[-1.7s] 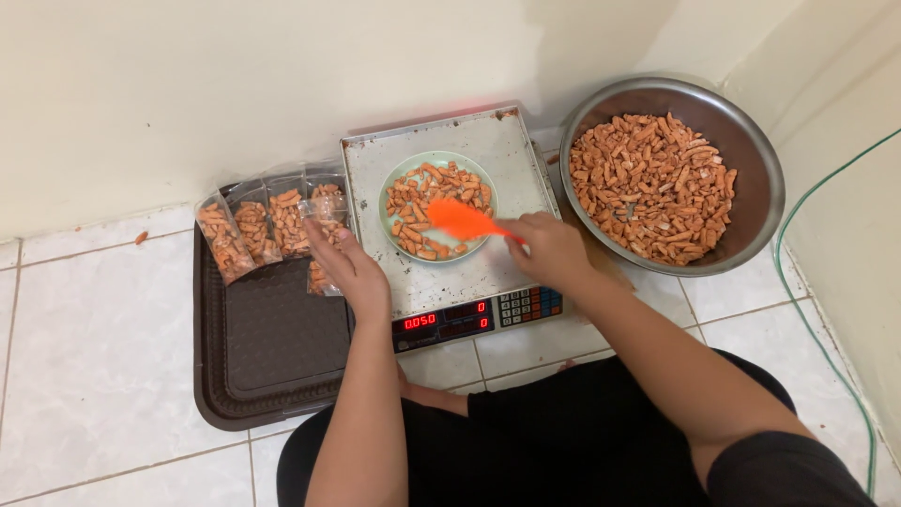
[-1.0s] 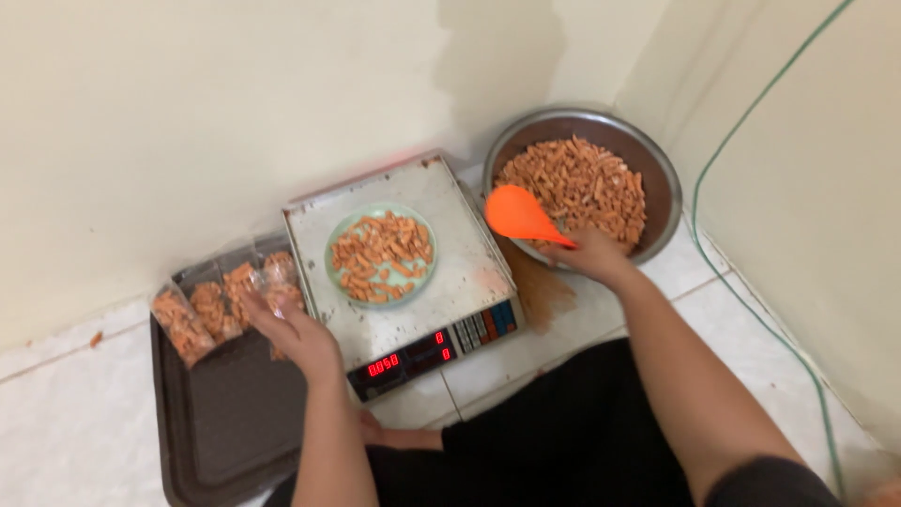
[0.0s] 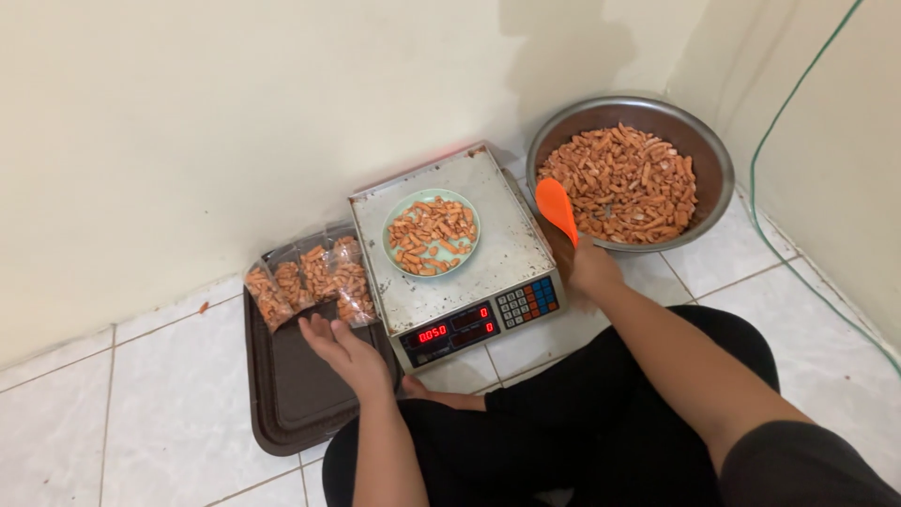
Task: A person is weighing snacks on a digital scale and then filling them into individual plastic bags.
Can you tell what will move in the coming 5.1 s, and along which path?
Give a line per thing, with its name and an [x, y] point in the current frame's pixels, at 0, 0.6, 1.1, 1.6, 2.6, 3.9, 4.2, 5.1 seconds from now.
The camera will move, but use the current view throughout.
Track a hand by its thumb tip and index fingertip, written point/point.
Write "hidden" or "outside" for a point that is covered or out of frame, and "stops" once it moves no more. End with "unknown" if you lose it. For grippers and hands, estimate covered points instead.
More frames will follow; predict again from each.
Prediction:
orange plastic spoon: [556, 208] [578, 174] [676, 127] [497, 241] [427, 248] [472, 283] [445, 297] [414, 291]
clear plastic bag: hidden hidden [589, 250] [464, 329] [448, 313] [395, 305] [386, 320] [381, 301]
left hand: [336, 324]/[301, 321] [337, 321]/[304, 319] [427, 312]/[382, 289] [426, 342]/[403, 268] [476, 337]/[430, 276] [453, 312]/[397, 266] [455, 318]/[410, 269] [421, 315]/[379, 268]
right hand: [571, 273]/[585, 257] [595, 243]/[603, 234] [611, 219]/[632, 213] [495, 313]/[519, 293] [454, 316]/[455, 299] [535, 288]/[519, 272] [489, 300]/[486, 295] [469, 294]/[465, 287]

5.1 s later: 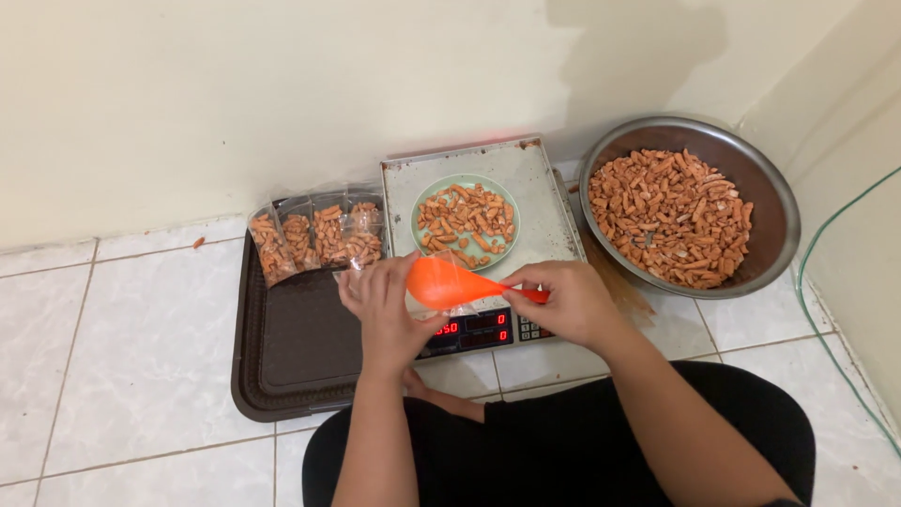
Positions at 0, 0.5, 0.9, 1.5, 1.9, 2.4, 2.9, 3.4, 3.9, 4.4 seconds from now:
orange plastic spoon: [453, 284] [493, 243] [483, 231] [475, 240] [467, 254] [470, 227] [458, 228] [485, 247] [467, 256] [467, 230]
clear plastic bag: [411, 286] [371, 267] [378, 285] [390, 282] [395, 284] stops
left hand: [449, 308]/[418, 251] [435, 289]/[360, 239] [410, 285]/[356, 255] [426, 291]/[382, 260] [428, 292]/[388, 263] [437, 295]/[400, 263] [443, 282]/[401, 254] [426, 276]/[371, 255] [426, 275]/[375, 253] [432, 291]/[391, 264]
right hand: [513, 301]/[510, 292] [540, 263]/[537, 255] [516, 254]/[516, 245] [509, 258]/[509, 248] [509, 269]/[507, 264] [522, 247]/[519, 245] [509, 257]/[505, 243] [523, 260]/[520, 255] [509, 265]/[505, 260] [515, 252]/[512, 247]

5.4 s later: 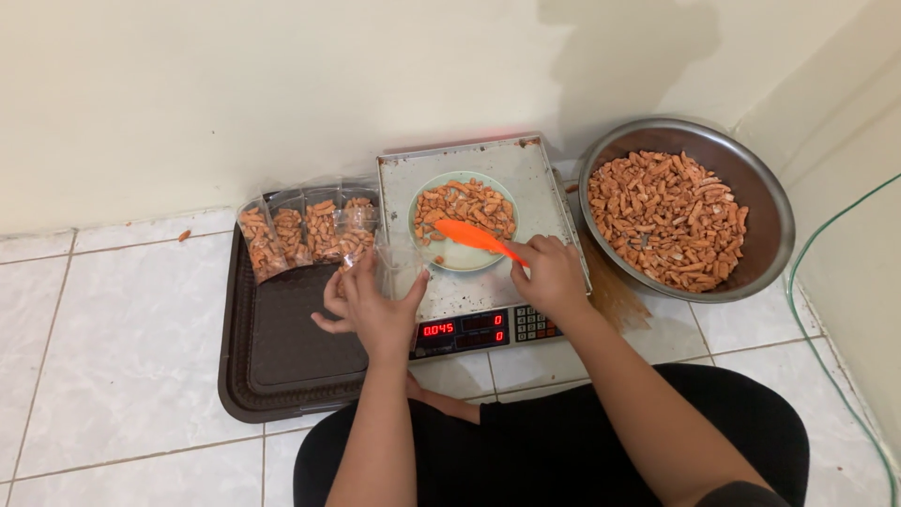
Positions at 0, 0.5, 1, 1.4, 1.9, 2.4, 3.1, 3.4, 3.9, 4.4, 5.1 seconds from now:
orange plastic spoon: [472, 237] [459, 247] [447, 245] [452, 239] [453, 244] [454, 244] [470, 226] [457, 224] [453, 232] [451, 236] [464, 249]
left hand: [424, 271]/[372, 248] [423, 281]/[375, 255] [438, 287]/[390, 255] [422, 275]/[365, 250] [419, 274]/[361, 251] [420, 274]/[363, 249] [439, 294]/[393, 261] [444, 281]/[397, 251] [426, 273]/[375, 250] [428, 271]/[373, 249] [423, 280]/[375, 255]
right hand: [516, 265]/[507, 251] [506, 276]/[495, 266] [502, 277]/[489, 254] [492, 275]/[480, 253] [496, 275]/[485, 254] [501, 274]/[489, 260] [526, 258]/[514, 245] [515, 265]/[498, 235] [499, 268]/[489, 253] [494, 269]/[485, 255] [513, 269]/[502, 264]

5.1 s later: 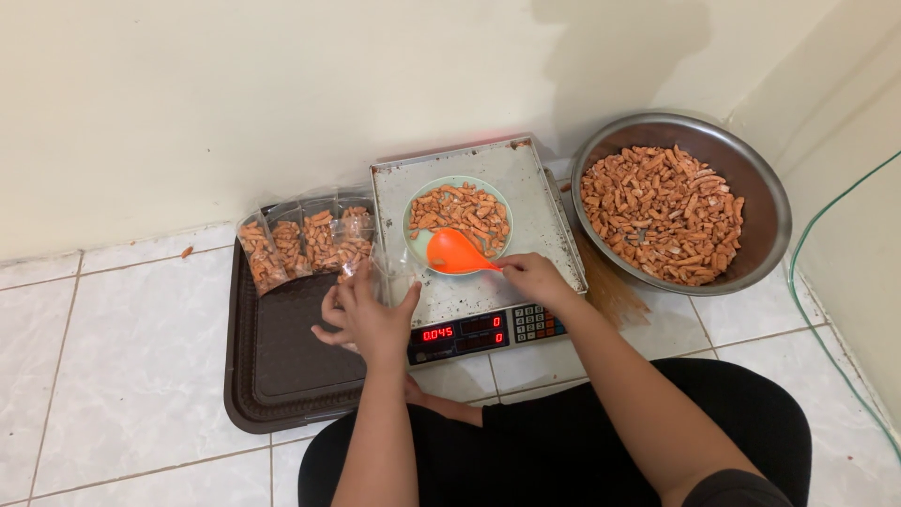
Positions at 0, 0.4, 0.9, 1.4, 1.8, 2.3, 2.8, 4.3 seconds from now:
orange plastic spoon: [458, 253] [449, 233] [498, 226] [491, 235] [483, 245] [457, 250] [435, 249] [480, 248]
right hand: [506, 272]/[496, 267] [508, 267]/[492, 245] [548, 255]/[533, 238] [537, 260]/[522, 244] [533, 264]/[517, 251] [512, 267]/[499, 260] [500, 276]/[482, 252] [529, 264]/[518, 252]

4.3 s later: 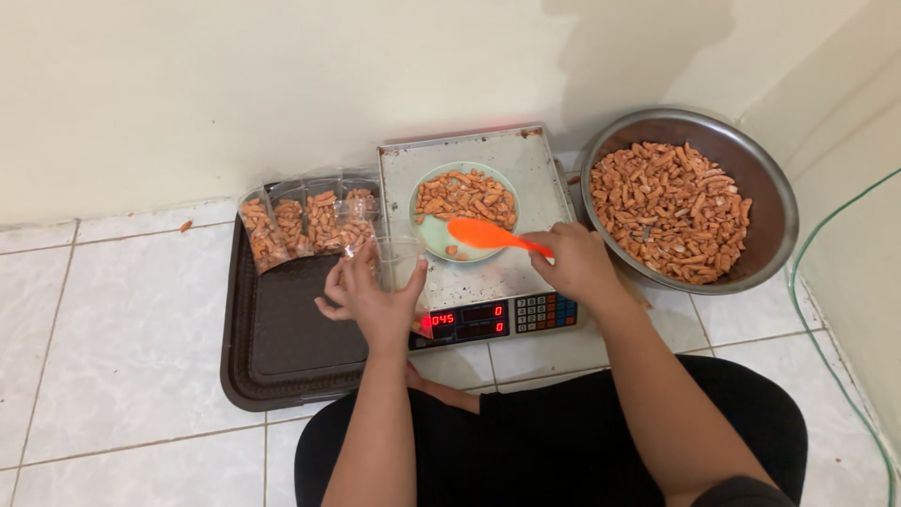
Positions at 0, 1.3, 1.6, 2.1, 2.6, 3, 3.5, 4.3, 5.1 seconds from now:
orange plastic spoon: [486, 235] [461, 213] [474, 204] [507, 229] [509, 230] [507, 228] [503, 234] [459, 240] [446, 231]
right hand: [535, 253]/[524, 241] [518, 246]/[505, 228] [534, 236]/[520, 218] [552, 247]/[543, 238] [557, 241]/[548, 233] [556, 240]/[546, 232] [547, 245]/[538, 237] [509, 257]/[496, 248] [493, 266]/[479, 246]

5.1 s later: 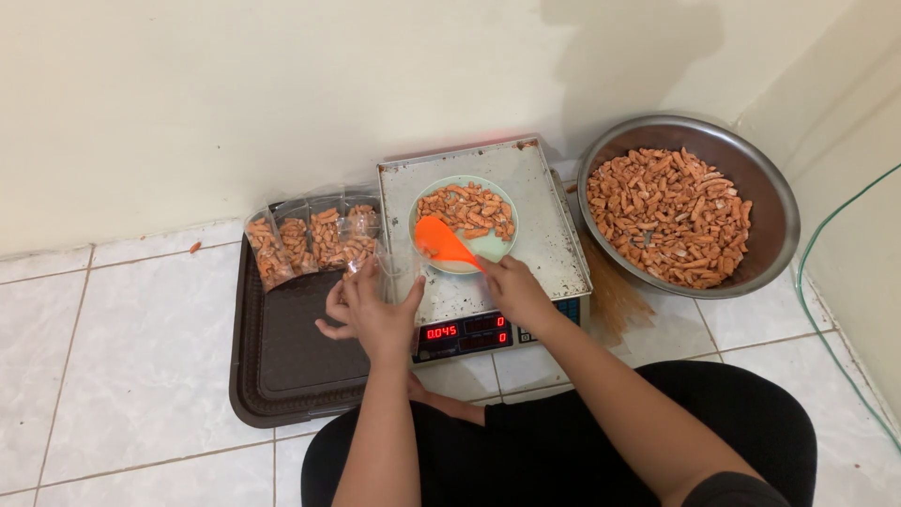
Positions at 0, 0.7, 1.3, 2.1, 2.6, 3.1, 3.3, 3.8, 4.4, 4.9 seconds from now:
orange plastic spoon: [443, 244] [446, 234] [455, 229] [448, 248] [445, 230] [490, 234] [496, 225] [474, 245] [465, 222] [475, 207]
left hand: [421, 279]/[373, 258] [426, 295]/[382, 266] [416, 273]/[367, 256] [416, 278]/[369, 260] [430, 286]/[382, 263] [426, 280]/[378, 258] [424, 281]/[377, 257] [428, 279]/[372, 254] [431, 290]/[382, 259] [440, 289]/[389, 255]
right hand: [491, 277]/[477, 258] [505, 267]/[492, 246] [507, 269]/[491, 247] [499, 277]/[487, 268] [514, 267]/[494, 243] [543, 260]/[525, 244] [548, 254]/[532, 237] [533, 263]/[518, 254] [532, 253]/[516, 242] [543, 251]/[526, 229]

